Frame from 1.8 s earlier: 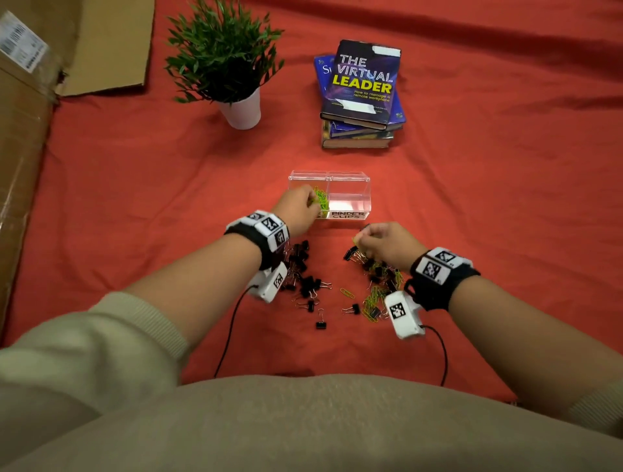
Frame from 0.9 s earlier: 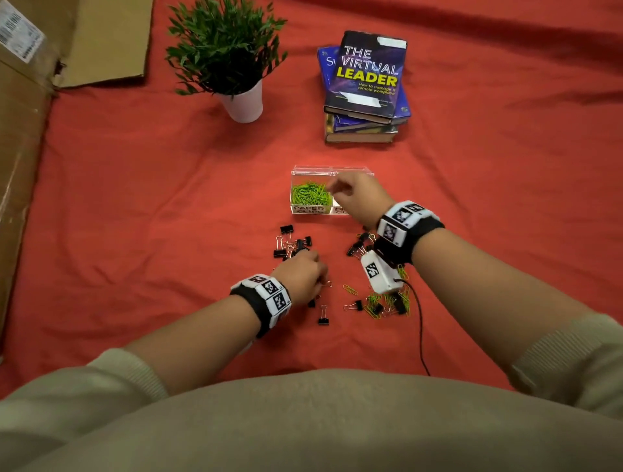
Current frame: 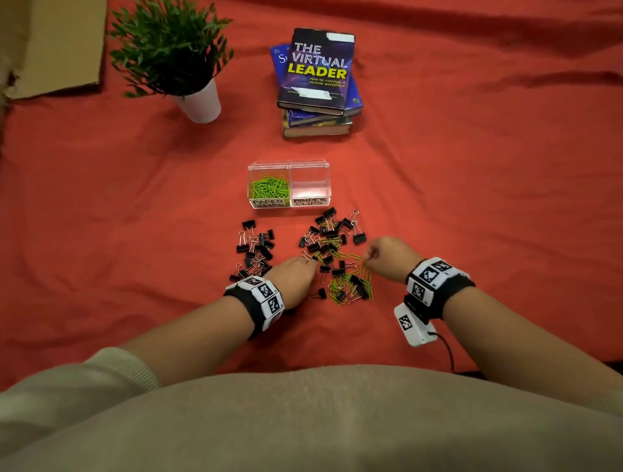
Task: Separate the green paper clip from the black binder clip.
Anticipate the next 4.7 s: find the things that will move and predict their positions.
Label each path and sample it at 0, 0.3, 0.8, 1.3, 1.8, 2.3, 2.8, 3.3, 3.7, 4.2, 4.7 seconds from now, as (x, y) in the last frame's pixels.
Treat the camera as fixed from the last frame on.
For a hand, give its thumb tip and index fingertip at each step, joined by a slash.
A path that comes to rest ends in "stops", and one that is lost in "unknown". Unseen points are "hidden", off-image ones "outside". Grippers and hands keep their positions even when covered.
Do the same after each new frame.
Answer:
left hand: (305, 276)/(311, 270) (313, 254)/(320, 260) (343, 274)/(334, 265) (326, 273)/(323, 268) (328, 287)/(332, 283) (340, 293)/(339, 277) (321, 275)/(320, 262) (342, 290)/(338, 266) (339, 292)/(334, 273) (328, 283)/(329, 271) (291, 246)/(286, 249)
right hand: (370, 260)/(369, 265) (369, 287)/(380, 286) (366, 285)/(369, 279) (370, 271)/(370, 273) (375, 268)/(363, 263) (356, 287)/(354, 276) (380, 260)/(382, 255) (347, 287)/(355, 263) (353, 280)/(352, 272) (359, 259)/(363, 265) (285, 177)/(291, 184)

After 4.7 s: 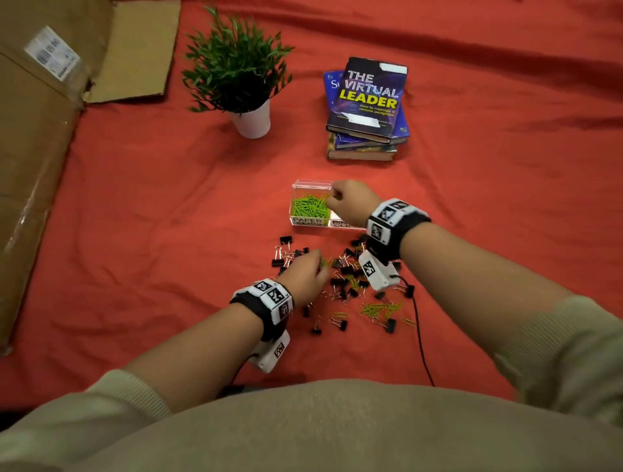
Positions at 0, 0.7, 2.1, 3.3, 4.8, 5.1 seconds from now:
left hand: (327, 266)/(321, 269) (309, 197)/(308, 192) (341, 310)/(342, 306) (363, 305)/(363, 295) (355, 289)/(357, 289) (355, 282)/(366, 287)
right hand: (328, 199)/(334, 207) (378, 247)/(369, 246) (398, 310)/(398, 304) (393, 304)/(389, 295) (373, 307)/(369, 293) (375, 311)/(378, 304)

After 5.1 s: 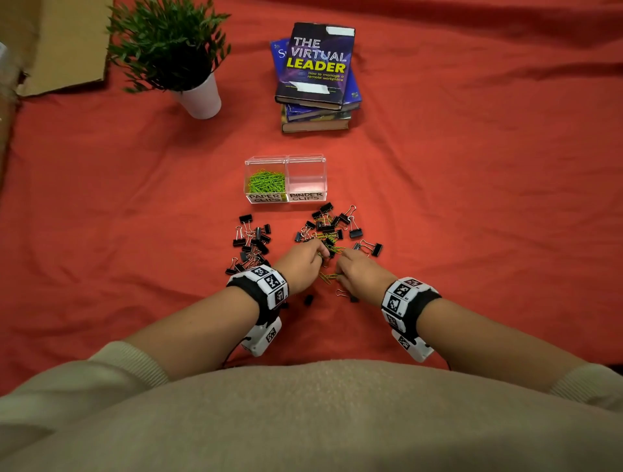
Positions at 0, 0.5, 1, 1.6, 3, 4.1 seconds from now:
left hand: (316, 253)/(328, 256) (327, 278)/(327, 264) (327, 264)/(330, 263) (357, 278)/(343, 269) (308, 252)/(304, 251) (298, 238)/(298, 241)
right hand: (341, 280)/(343, 273) (363, 250)/(349, 250) (357, 253)/(355, 256) (370, 253)/(369, 256) (339, 260)/(344, 247) (328, 244)/(333, 251)

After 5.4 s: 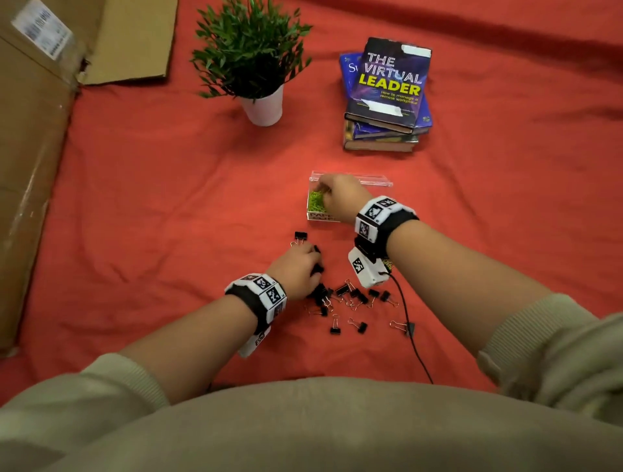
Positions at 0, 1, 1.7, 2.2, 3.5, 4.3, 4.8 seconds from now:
left hand: (318, 271)/(322, 264) (371, 259)/(375, 250) (363, 251)/(361, 242) (360, 252)/(359, 236) (365, 276)/(361, 264) (368, 267)/(365, 265) (350, 212)/(351, 215)
right hand: (334, 195)/(317, 193) (402, 256)/(397, 248) (394, 246)/(394, 241) (418, 241)/(404, 236) (404, 262)/(398, 259) (389, 275)/(385, 268) (386, 266)/(388, 271)

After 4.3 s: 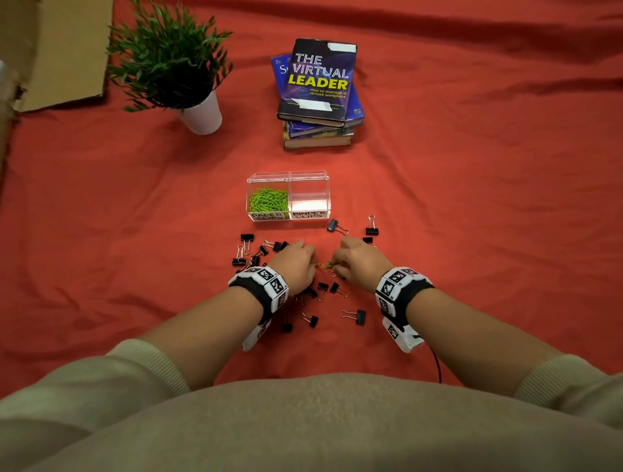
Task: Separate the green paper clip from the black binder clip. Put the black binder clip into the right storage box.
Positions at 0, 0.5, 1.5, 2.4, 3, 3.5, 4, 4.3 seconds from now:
black binder clip: hidden hidden hidden (295, 254) (296, 196) hidden hidden hidden
black binder clip: hidden hidden hidden (243, 257) (246, 252) (294, 200) hidden hidden
black binder clip: (333, 226) (333, 226) (333, 226) (333, 226) (333, 226) (331, 227) (334, 241) (337, 205)
left hand: (313, 261)/(311, 259) (285, 209)/(287, 212) (241, 270)/(254, 229) (241, 266)/(246, 252) (244, 258)/(253, 246) (291, 209)/(302, 196) (312, 240)/(317, 232) (307, 254)/(308, 247)
right hand: (334, 266)/(332, 260) (330, 258)/(332, 262) (262, 248)/(252, 235) (295, 261)/(290, 255) (303, 196)/(300, 182) (321, 237)/(335, 221) (335, 250)/(334, 238) (330, 217)/(338, 203)

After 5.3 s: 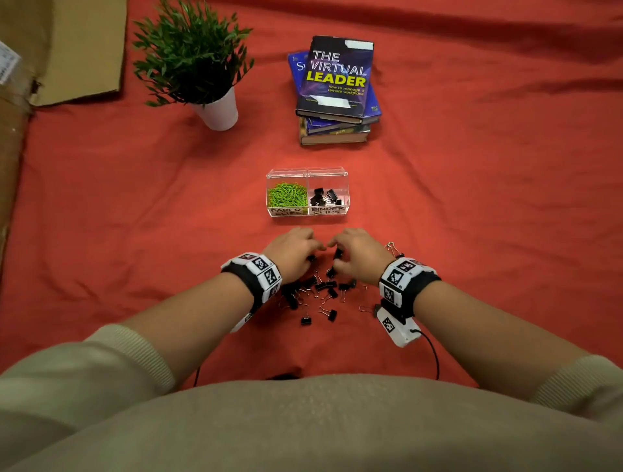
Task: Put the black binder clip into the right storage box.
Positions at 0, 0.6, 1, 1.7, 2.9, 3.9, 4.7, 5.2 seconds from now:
black binder clip: (339, 252) (334, 272) (340, 191) hidden hidden hidden hidden hidden
black binder clip: (311, 258) (304, 260) (305, 254) (322, 189) hidden hidden hidden hidden
black binder clip: hidden hidden hidden (396, 258) (335, 189) hidden hidden hidden
black binder clip: hidden hidden hidden hidden hidden hidden (315, 269) (323, 184)
left hand: (309, 258)/(323, 245) (303, 265)/(305, 256) (304, 259)/(303, 252) (331, 194)/(325, 183) (312, 285)/(319, 281) (320, 291)/(326, 282) (317, 274)/(323, 269) (320, 187)/(323, 182)
right hand: (335, 260)/(329, 244) (332, 278)/(329, 269) (334, 192)/(336, 185) (388, 268)/(387, 236) (330, 197)/(329, 187) (352, 289)/(350, 282) (327, 178)/(326, 179) (355, 263)/(342, 250)

